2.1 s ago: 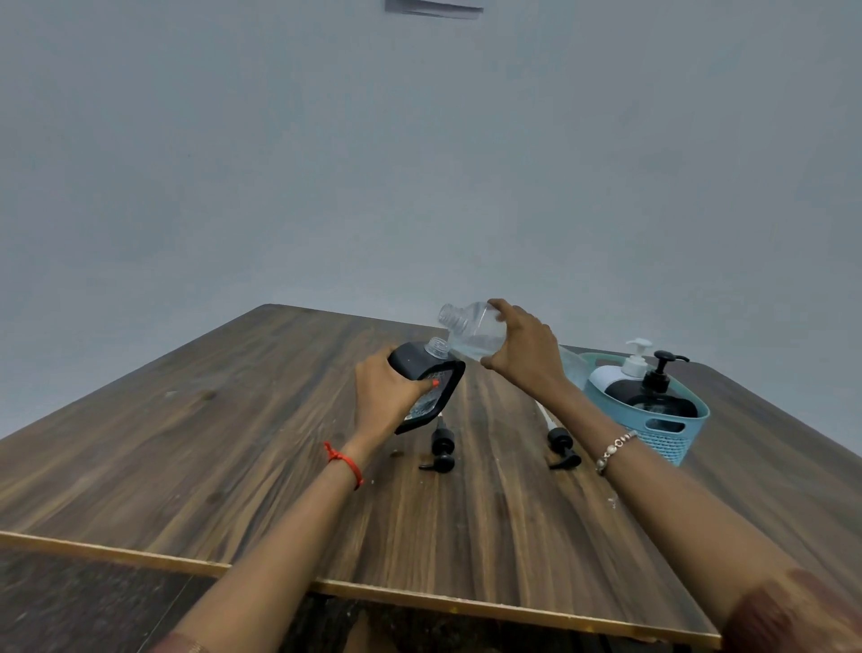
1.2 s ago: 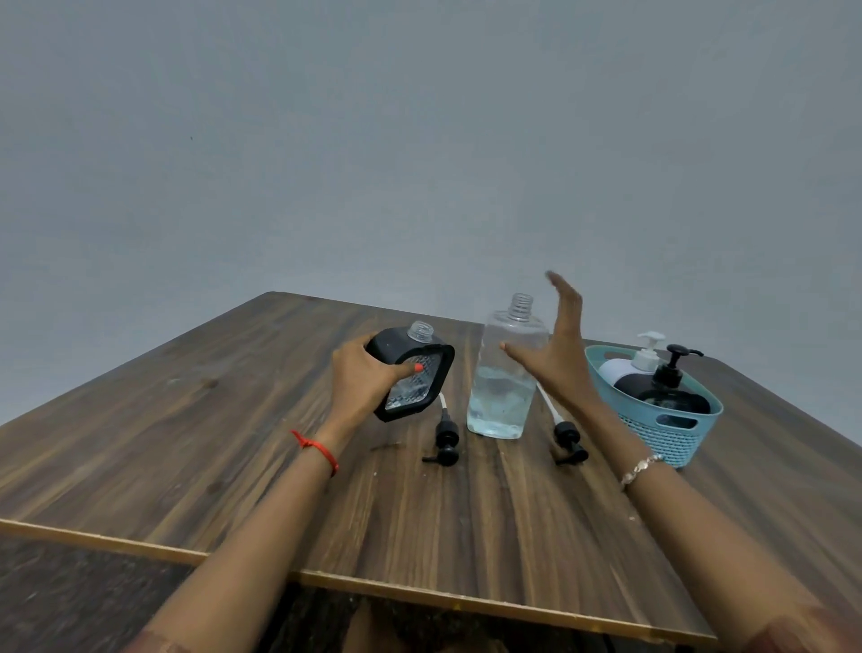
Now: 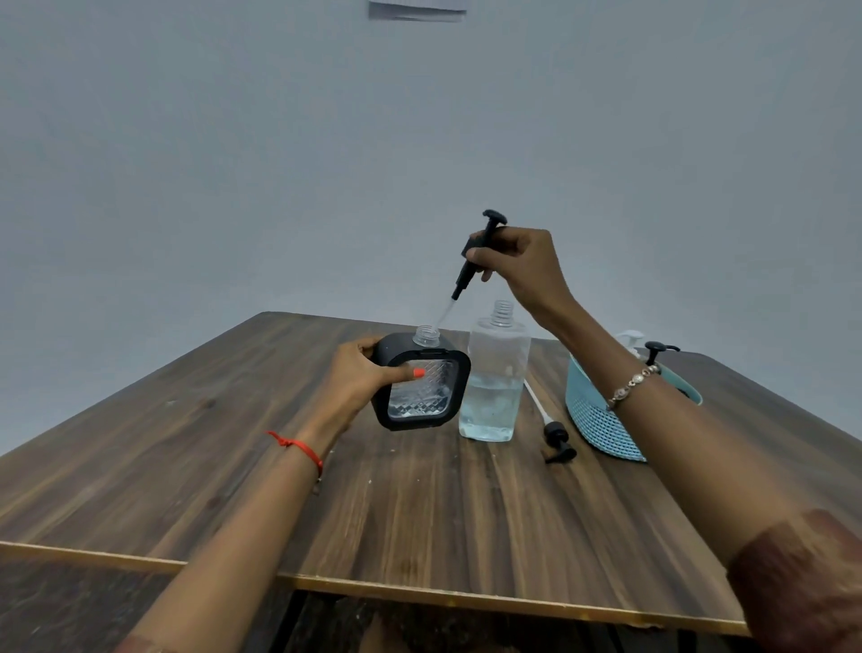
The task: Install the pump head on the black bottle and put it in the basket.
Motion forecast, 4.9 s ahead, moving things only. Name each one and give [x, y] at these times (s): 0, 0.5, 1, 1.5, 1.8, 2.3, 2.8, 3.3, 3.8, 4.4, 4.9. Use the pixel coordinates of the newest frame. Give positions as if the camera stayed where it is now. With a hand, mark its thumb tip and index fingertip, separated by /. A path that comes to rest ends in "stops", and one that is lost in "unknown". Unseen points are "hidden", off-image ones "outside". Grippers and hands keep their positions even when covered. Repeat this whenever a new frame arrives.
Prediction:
black square bottle with clear window: [422, 382] [435, 384] [433, 387] [436, 387] [443, 389] [446, 393] [460, 397] [521, 400] [600, 301] [621, 316] [602, 346]
black pump head with short tube: [478, 248] [443, 314] [440, 324] [441, 324] [451, 321] [451, 321] [467, 328] [619, 334] stops
left hand: [423, 377]/[410, 350] [434, 375]/[426, 346] [432, 377]/[424, 348] [434, 379]/[428, 349] [440, 379]/[433, 348] [444, 383]/[436, 355] [461, 389]/[450, 362] [527, 387]/[511, 357] [605, 294]/[586, 263] [615, 302]/[609, 294] [603, 350]/[600, 351]
right hand: [472, 254]/[467, 250] [426, 329]/[437, 324] [460, 342]/[450, 318] [437, 337]/[443, 311] [430, 342]/[453, 336] [432, 339]/[450, 330] [449, 346]/[456, 341] [547, 375]/[540, 341] [625, 293]/[622, 257] [640, 307]/[637, 283] [641, 355]/[632, 340]

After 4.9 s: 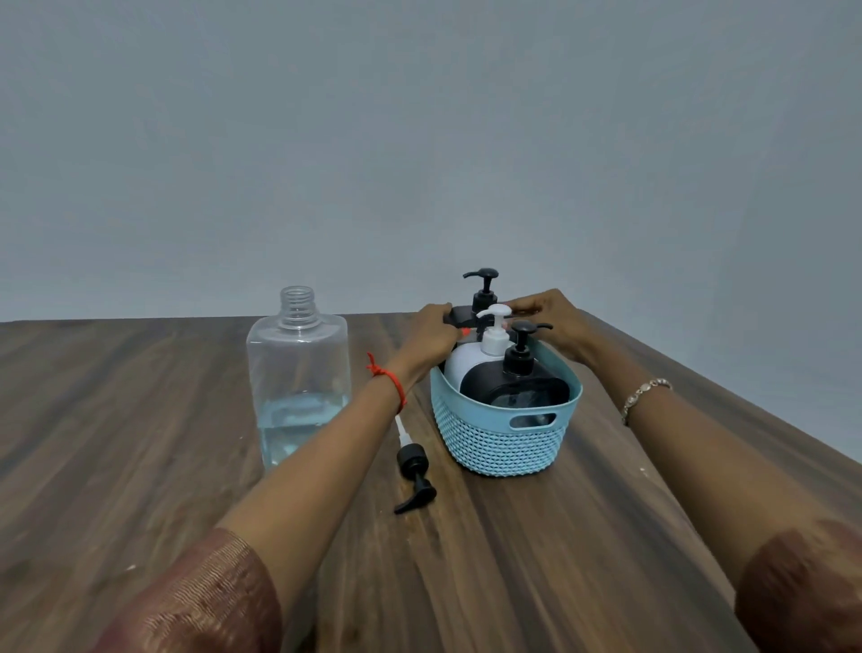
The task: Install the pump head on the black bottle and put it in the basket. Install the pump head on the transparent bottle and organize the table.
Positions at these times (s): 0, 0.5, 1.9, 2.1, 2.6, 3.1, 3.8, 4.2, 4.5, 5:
black square bottle with clear window: [469, 324] [472, 333] [448, 347] stops
tall transparent bottle: [299, 384] [299, 384] [299, 384] [299, 384] [298, 413] stops
black pump head with long tube: [414, 464] [414, 464] [413, 472] [403, 461] [478, 79] [395, 20] [394, 21] [375, 61] [323, 193] [303, 274]
left hand: [467, 334]/[462, 336] [459, 340]/[449, 343] [262, 374]/[231, 330] [282, 395]/[224, 333] [319, 389]/[289, 337] [315, 380]/[280, 337] [312, 381]/[277, 336] [313, 381]/[277, 335] [317, 380]/[279, 332] [310, 377]/[272, 335]
right hand: [512, 334]/[501, 315] [516, 337]/[518, 341] [407, 466]/[385, 457] [395, 464]/[380, 459] [448, 81]/[463, 76] [360, 10]/[370, 16] [360, 9]/[368, 13] [342, 57]/[352, 59] [286, 203]/[306, 197] [257, 296]/[312, 292]

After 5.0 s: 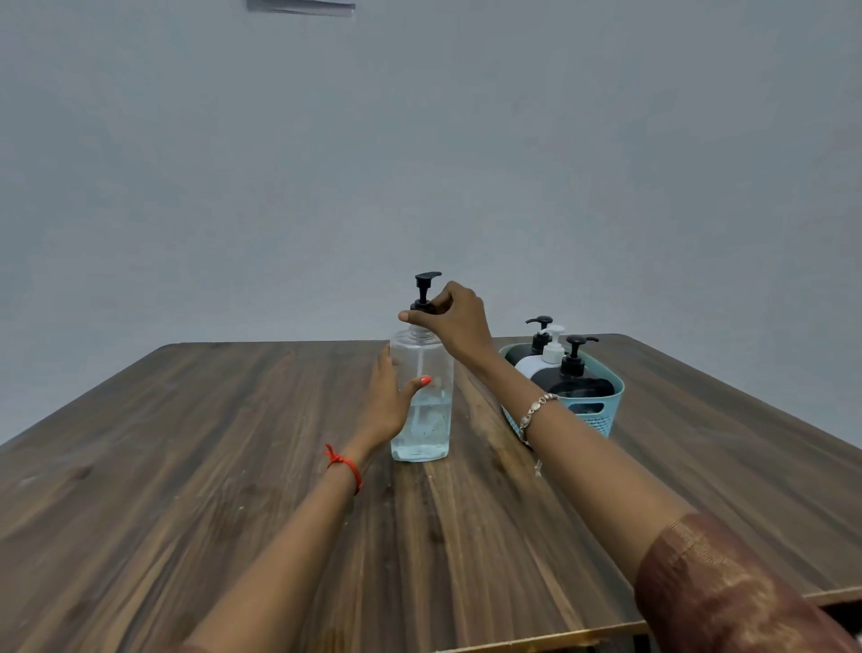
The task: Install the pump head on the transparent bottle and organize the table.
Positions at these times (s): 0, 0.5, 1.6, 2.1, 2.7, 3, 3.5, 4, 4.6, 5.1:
black pump head with long tube: [423, 302] [423, 306] [426, 304] [427, 307] [427, 307] [427, 308] [427, 308] [429, 312] [429, 313] [576, 267]
left hand: [427, 371]/[397, 344] [427, 371]/[400, 342] [428, 374]/[399, 344] [453, 390]/[409, 356] [446, 388]/[404, 358] [445, 388]/[404, 356] [446, 388]/[405, 358] [445, 388]/[406, 356] [445, 391]/[405, 358] [439, 392]/[396, 356]
right hand: [402, 315]/[437, 312] [427, 316]/[425, 299] [407, 320]/[415, 308] [403, 322]/[415, 313] [394, 316]/[422, 308] [403, 324]/[412, 313] [407, 322]/[409, 311] [412, 284]/[418, 271] [422, 281]/[401, 285] [423, 357]/[421, 352]

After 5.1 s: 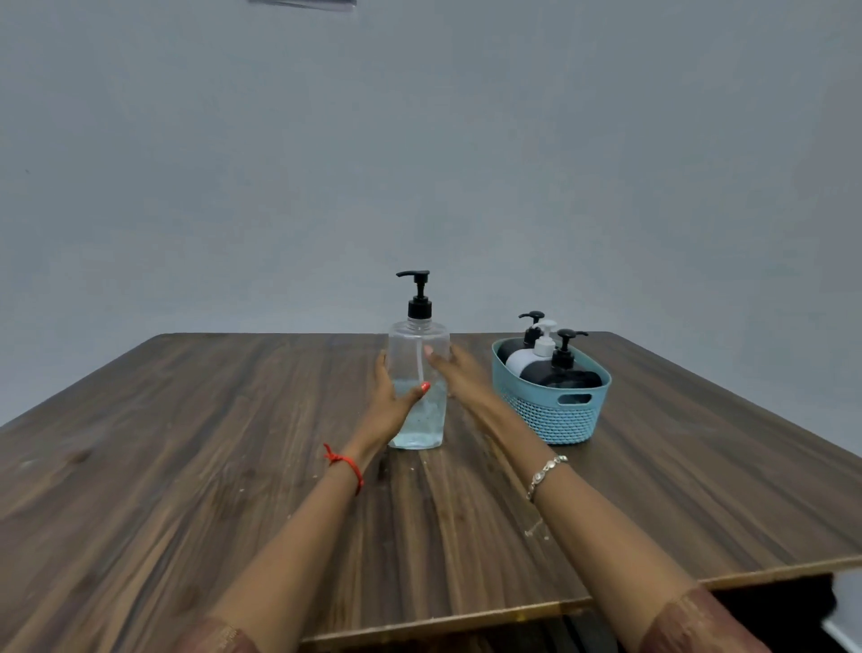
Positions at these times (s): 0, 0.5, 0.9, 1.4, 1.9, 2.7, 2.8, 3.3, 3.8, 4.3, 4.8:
tall transparent bottle: [419, 382] [428, 394] [544, 287] [596, 266] [569, 302] [560, 314] stops
light blue woven plastic basket: [552, 401] [552, 401] [552, 401] [552, 401] [552, 401] [552, 401] [552, 401] [555, 401] [524, 421] [412, 440] [405, 448]
left hand: [436, 382]/[393, 347] [408, 399]/[407, 378] [536, 288]/[512, 292] [581, 254]/[570, 271] [556, 286]/[558, 306] [541, 294]/[537, 301] [530, 291]/[529, 301] [511, 348]/[507, 358] [478, 391]/[491, 387] [367, 406]/[386, 406] [371, 391]/[382, 384]
right hand: [420, 348]/[418, 343] [436, 387]/[439, 371] [560, 275]/[582, 240] [601, 258]/[623, 240] [580, 298]/[579, 297] [568, 312]/[575, 314] [563, 312]/[568, 320] [585, 365]/[568, 371] [557, 384]/[543, 387] [457, 400]/[441, 401] [456, 379]/[433, 407]

